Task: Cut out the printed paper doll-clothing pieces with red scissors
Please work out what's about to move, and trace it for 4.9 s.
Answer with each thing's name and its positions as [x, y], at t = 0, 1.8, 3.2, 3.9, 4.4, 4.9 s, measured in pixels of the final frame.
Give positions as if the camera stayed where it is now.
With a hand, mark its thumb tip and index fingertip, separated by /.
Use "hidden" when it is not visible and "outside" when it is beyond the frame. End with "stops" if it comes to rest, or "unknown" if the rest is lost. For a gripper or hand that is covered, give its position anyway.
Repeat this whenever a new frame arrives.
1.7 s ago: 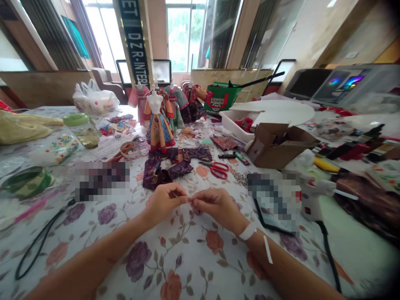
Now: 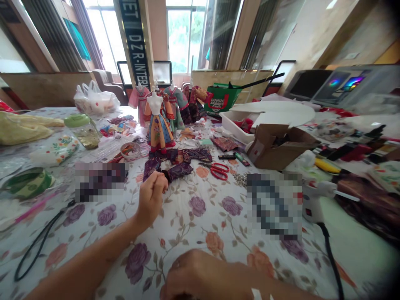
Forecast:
purple paisley doll jacket: [169, 172] [186, 195] [189, 203] [183, 201] [188, 200] [178, 201]
left hand: [161, 175]/[165, 188] [181, 193]/[177, 196] [177, 210]/[180, 188] [220, 202]/[223, 201] [230, 210]/[225, 209] [229, 198]/[230, 202]
right hand: outside [212, 181]/[212, 183] [216, 182]/[218, 176] [231, 177]/[227, 179] [228, 176]/[225, 179] [220, 182]/[218, 184]

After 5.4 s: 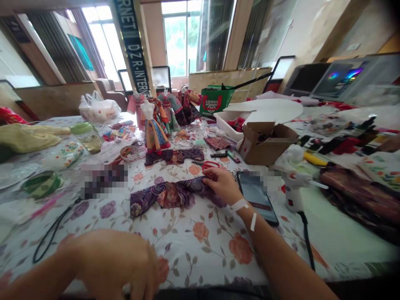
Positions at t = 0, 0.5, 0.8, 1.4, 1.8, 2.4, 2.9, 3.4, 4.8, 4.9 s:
purple paisley doll jacket: [175, 195] [184, 194] [188, 190] [182, 193] [183, 193] [185, 192] [174, 195] [172, 196] [176, 195] [176, 194]
right hand: [204, 180]/[202, 175] [202, 177]/[204, 173] [201, 183]/[197, 172] [202, 186]/[200, 178] [197, 180]/[194, 172] [197, 179]/[196, 171] [202, 178]/[203, 172] [178, 197]/[175, 183] [182, 197]/[178, 182] [181, 198]/[178, 182]

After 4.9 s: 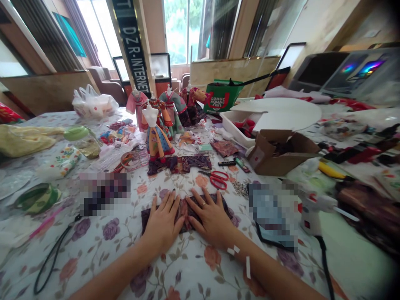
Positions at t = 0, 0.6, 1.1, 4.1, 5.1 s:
left hand: [183, 217]/[182, 197] [184, 220]/[185, 197] [171, 200]/[170, 184] [148, 195]/[151, 192] [157, 196]/[155, 192]
right hand: [189, 217]/[185, 197] [189, 217]/[186, 196] [215, 202]/[215, 186] unknown

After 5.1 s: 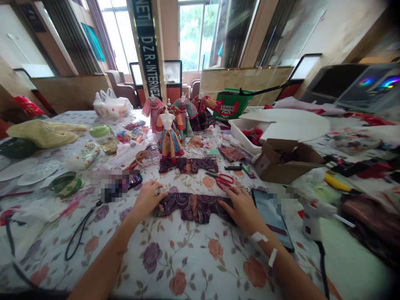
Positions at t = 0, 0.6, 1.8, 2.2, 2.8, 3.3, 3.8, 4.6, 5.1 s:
purple paisley doll jacket: [195, 207] [189, 204] [193, 208] [188, 209] [189, 195] [194, 209] stops
purple paisley doll jacket: [189, 165] [189, 165] [189, 165] [189, 165] [189, 165] [190, 164] [188, 168] [193, 208] [194, 210]
left hand: [168, 192]/[166, 188] [161, 190]/[161, 187] [194, 225]/[195, 197] [163, 200]/[160, 196] [166, 180]/[163, 180] [166, 174]/[167, 173] [163, 171]/[165, 172] [150, 201]/[148, 195] [160, 197]/[157, 193]

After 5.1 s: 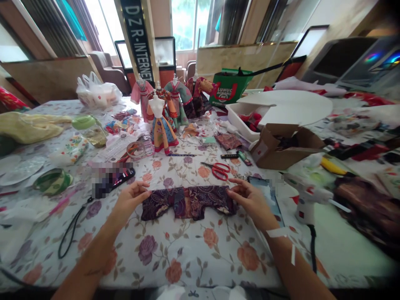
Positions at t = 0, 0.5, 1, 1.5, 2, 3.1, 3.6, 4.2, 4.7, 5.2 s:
purple paisley doll jacket: [189, 202] [186, 202] [188, 197] [188, 197] [190, 201] [190, 202] [189, 203] [190, 205] [182, 181] [180, 177]
left hand: [152, 191]/[149, 186] [152, 203]/[149, 188] [146, 195]/[146, 190] [147, 189]/[147, 179] [156, 205]/[154, 194] [186, 212]/[189, 193] [186, 213]/[189, 195] [161, 204]/[158, 198] [155, 179]/[152, 173] [154, 173]/[155, 171]
right hand: [226, 190]/[227, 180] [223, 194]/[225, 190] [230, 187]/[233, 184] [228, 185]/[228, 176] [226, 191]/[228, 179] [193, 210]/[189, 190] [195, 210]/[192, 189] [220, 202]/[216, 188] [212, 180]/[214, 178] [185, 156]/[185, 151]

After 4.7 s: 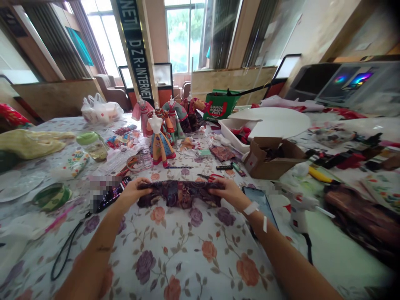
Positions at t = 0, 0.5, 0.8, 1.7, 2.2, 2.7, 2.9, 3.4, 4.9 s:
purple paisley doll jacket: [180, 193] [176, 188] [172, 185] [175, 168] [174, 168] [174, 167] [174, 167] [173, 171] [173, 171]
thin dark fabric strip: [180, 167] [174, 167] [174, 168] [180, 191] [187, 154] hidden hidden hidden hidden
printed doll-clothing paper sheet: [189, 144] [189, 144] [189, 144] [189, 144] [189, 144] [189, 144] [192, 142] [196, 116] [189, 206]
left hand: [154, 191]/[151, 185] [153, 185]/[154, 184] [152, 183]/[155, 178] [149, 172]/[151, 165] [169, 180]/[170, 172] [168, 179]/[171, 174] [168, 178]/[171, 174] [165, 176]/[169, 171] [189, 211]/[192, 205]
right hand: [208, 191]/[210, 189] [182, 168]/[182, 163] [185, 174]/[182, 169] [194, 195]/[190, 196] [194, 157]/[195, 153] [192, 148]/[193, 144] [194, 142]/[196, 139] [202, 90]/[201, 96] [242, 232]/[249, 212]

